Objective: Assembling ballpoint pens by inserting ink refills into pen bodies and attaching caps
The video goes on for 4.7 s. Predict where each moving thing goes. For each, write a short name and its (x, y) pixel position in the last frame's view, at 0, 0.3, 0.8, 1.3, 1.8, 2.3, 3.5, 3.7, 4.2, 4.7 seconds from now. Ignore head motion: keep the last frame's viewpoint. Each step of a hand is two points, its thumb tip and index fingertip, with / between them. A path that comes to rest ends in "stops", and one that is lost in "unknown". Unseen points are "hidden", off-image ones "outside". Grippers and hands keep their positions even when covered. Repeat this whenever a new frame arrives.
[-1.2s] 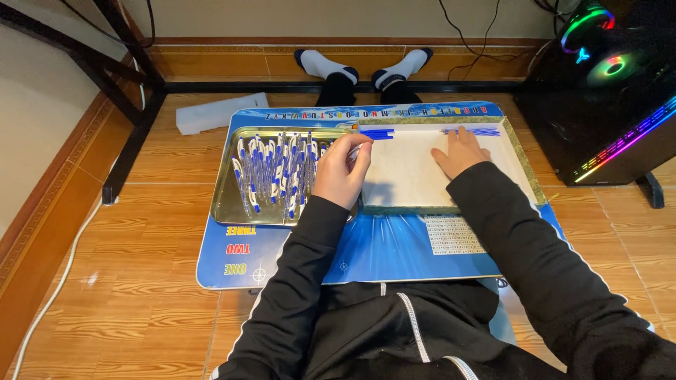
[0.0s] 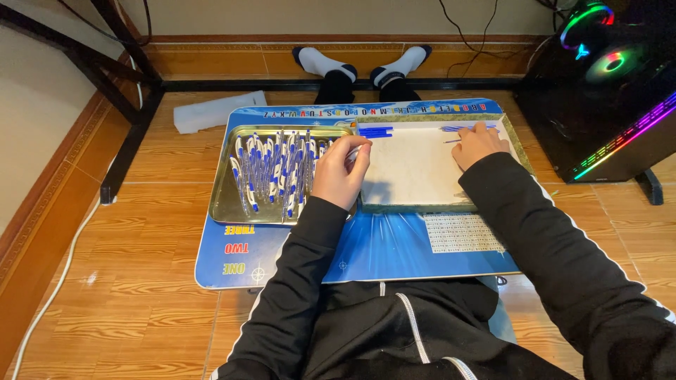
clear pen body with white grip: (352, 156) (354, 157) (355, 160) (360, 163) stops
thin blue ink refill: (454, 140) (441, 154) (424, 153) (390, 159) (394, 156) (388, 159) hidden hidden hidden hidden
left hand: (367, 148)/(370, 144) (369, 150)/(372, 146) (371, 154)/(373, 149) (375, 163)/(377, 157) (382, 162)/(381, 156) (386, 167)/(382, 161) (373, 160)/(370, 158) (372, 160)/(370, 158) (374, 162)/(373, 158) (378, 161)/(380, 152)
right hand: (458, 145)/(460, 136) (450, 151)/(451, 154) (431, 161)/(440, 158) (402, 157)/(396, 155) (410, 151)/(407, 152) (392, 149)/(389, 150) (366, 146)/(368, 139) (367, 143)/(369, 141) (377, 142)/(378, 139) (391, 157)/(387, 148)

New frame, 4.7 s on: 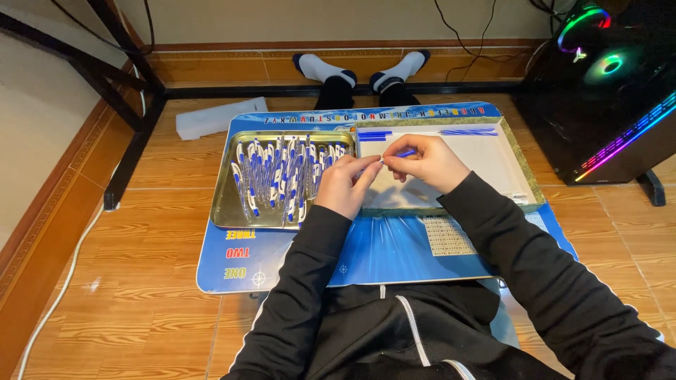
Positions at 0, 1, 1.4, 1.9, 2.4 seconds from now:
blue pen cap: (405, 154) (399, 146) (387, 146) (386, 165) (385, 168)
left hand: (377, 166)/(379, 158) (378, 166)/(379, 157) (373, 164)/(374, 156) (374, 177)/(373, 168) (374, 179)/(372, 172)
right hand: (390, 163)/(386, 154) (388, 154)/(385, 151) (397, 144)/(391, 135) (395, 163)/(394, 157) (395, 160)/(390, 162)

